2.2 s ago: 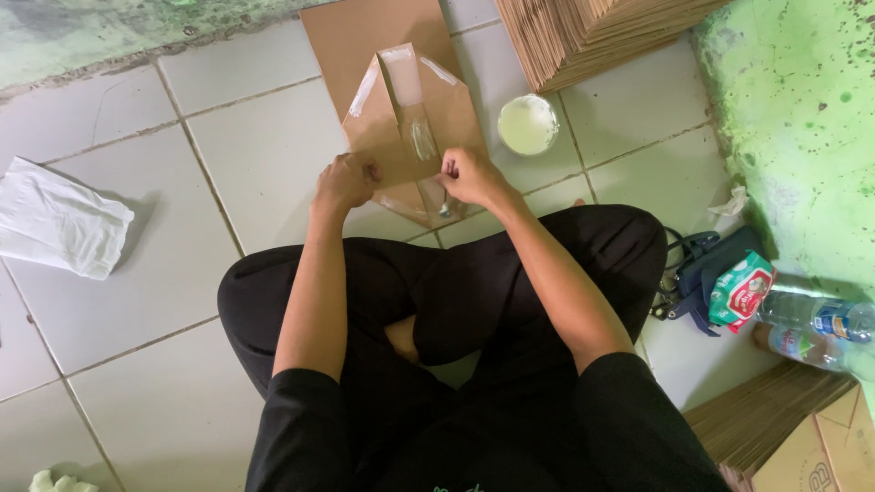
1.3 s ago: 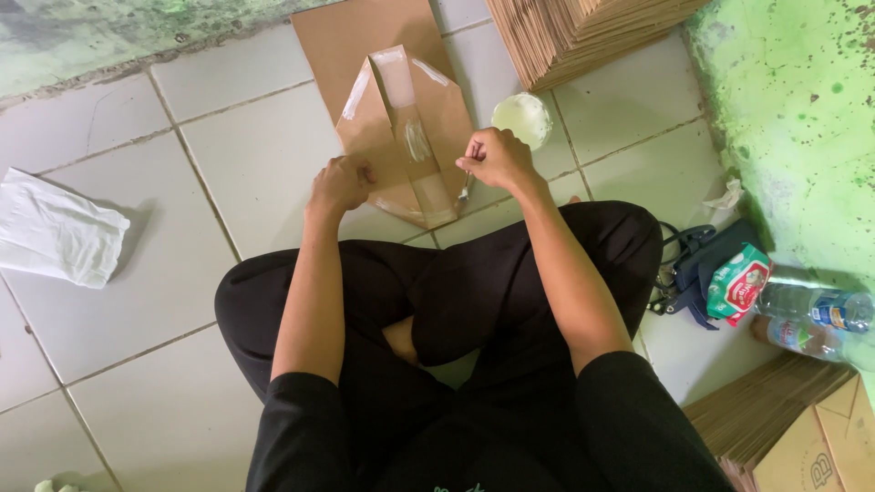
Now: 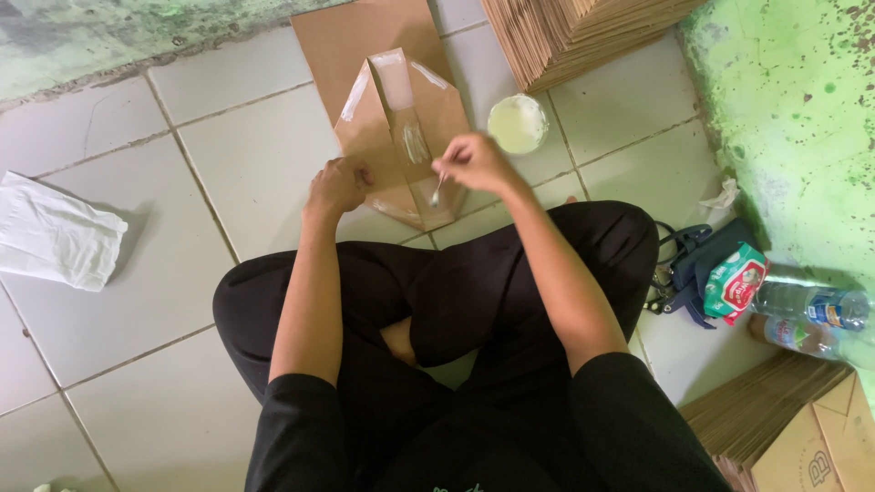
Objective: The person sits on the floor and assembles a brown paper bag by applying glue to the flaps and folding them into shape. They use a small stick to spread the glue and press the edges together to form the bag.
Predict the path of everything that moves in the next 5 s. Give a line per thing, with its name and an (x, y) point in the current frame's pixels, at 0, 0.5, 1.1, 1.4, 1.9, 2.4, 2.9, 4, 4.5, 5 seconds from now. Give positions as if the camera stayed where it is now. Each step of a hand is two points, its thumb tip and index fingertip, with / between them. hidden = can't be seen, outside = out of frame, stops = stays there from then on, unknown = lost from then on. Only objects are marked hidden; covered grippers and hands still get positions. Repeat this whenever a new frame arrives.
brown paper bag with logo: (390, 105) (391, 105) (388, 101) (389, 106) (397, 113) (392, 116) (391, 114) (394, 123) stops
small metal glue stick: (439, 186) (526, 128) stops
left hand: (356, 184)/(369, 185) (362, 181)/(366, 178) (355, 150)/(323, 105) (358, 150)/(347, 118) (380, 153)/(384, 146) (368, 160)/(359, 134) (365, 148)/(351, 136) (412, 243)/(398, 170) (400, 247)/(401, 169) (396, 244)/(400, 169)
right hand: (436, 166)/(441, 168) (537, 112)/(538, 106) (448, 117)/(442, 67) (451, 127)/(434, 51) (435, 145)/(408, 129) (439, 139)/(425, 110) (436, 116)/(425, 100) (433, 171)/(400, 168) (541, 99)/(550, 75) (539, 117)/(541, 110)

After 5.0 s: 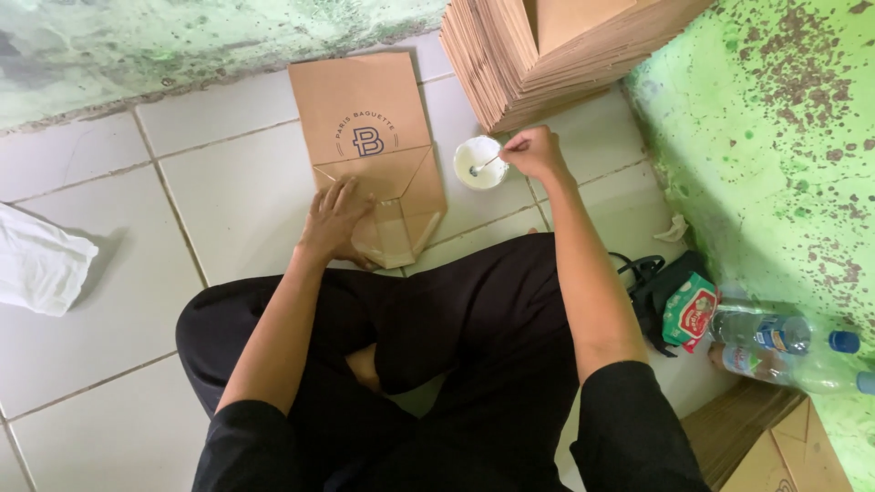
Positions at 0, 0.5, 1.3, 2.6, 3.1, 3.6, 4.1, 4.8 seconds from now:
small metal glue stick: (491, 161) (488, 147) (506, 151) (398, 196) (405, 196) (402, 195) (404, 197) (415, 191)
right hand: (501, 155)/(503, 149) (487, 132)/(494, 125) (507, 143)/(500, 134) (395, 198)/(392, 188) (404, 194)/(401, 187) (400, 197)/(397, 187) (403, 197)/(400, 190) (408, 190)/(410, 184)

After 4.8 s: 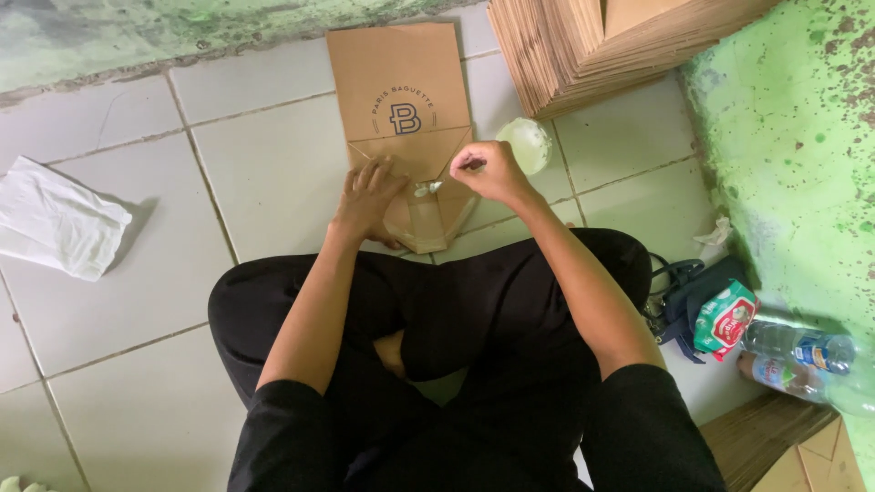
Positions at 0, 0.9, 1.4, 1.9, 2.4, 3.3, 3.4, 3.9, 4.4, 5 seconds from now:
small metal glue stick: (450, 174) (539, 154) stops
left hand: (398, 251)/(406, 180) (404, 242)/(393, 190) (383, 196)/(388, 166) (424, 204)/(402, 180) (368, 211)/(379, 179) (391, 210)/(394, 176) (382, 223)/(395, 177) (377, 223)/(387, 184) (374, 199)/(382, 167) (383, 210)/(413, 173)
right hand: (447, 174)/(449, 167) (487, 206)/(463, 190) (461, 181)/(448, 148) (442, 193)/(435, 171) (465, 200)/(445, 170) (398, 204)/(410, 165) (420, 178)/(417, 150) (408, 184)/(407, 181) (406, 206)/(383, 177) (440, 204)/(413, 173)

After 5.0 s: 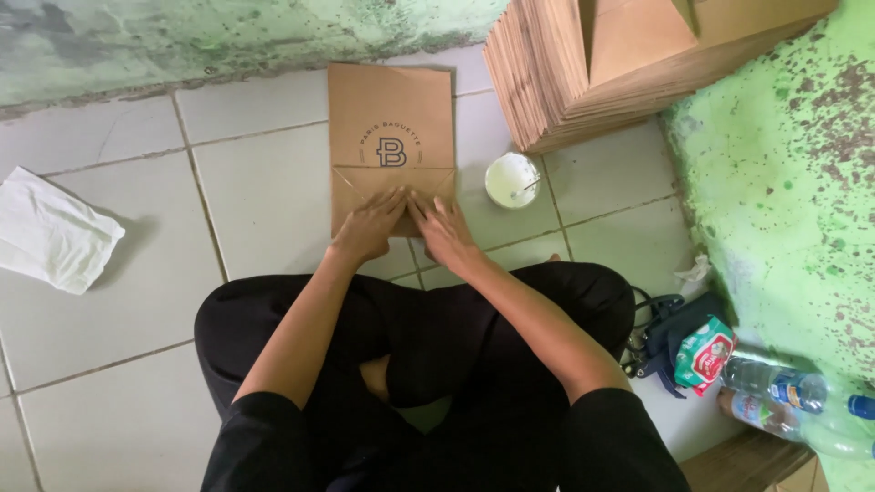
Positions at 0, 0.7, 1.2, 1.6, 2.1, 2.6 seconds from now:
left hand: (376, 233)/(407, 198) (397, 229)/(412, 193) (401, 225)/(414, 188) (408, 233)/(408, 188) (392, 231)/(383, 192) (396, 231)/(384, 190)
right hand: (432, 230)/(406, 199) (455, 263)/(455, 253) (438, 226)/(427, 218) (427, 222)/(404, 193) (423, 204)/(421, 193) (443, 218)/(422, 213)

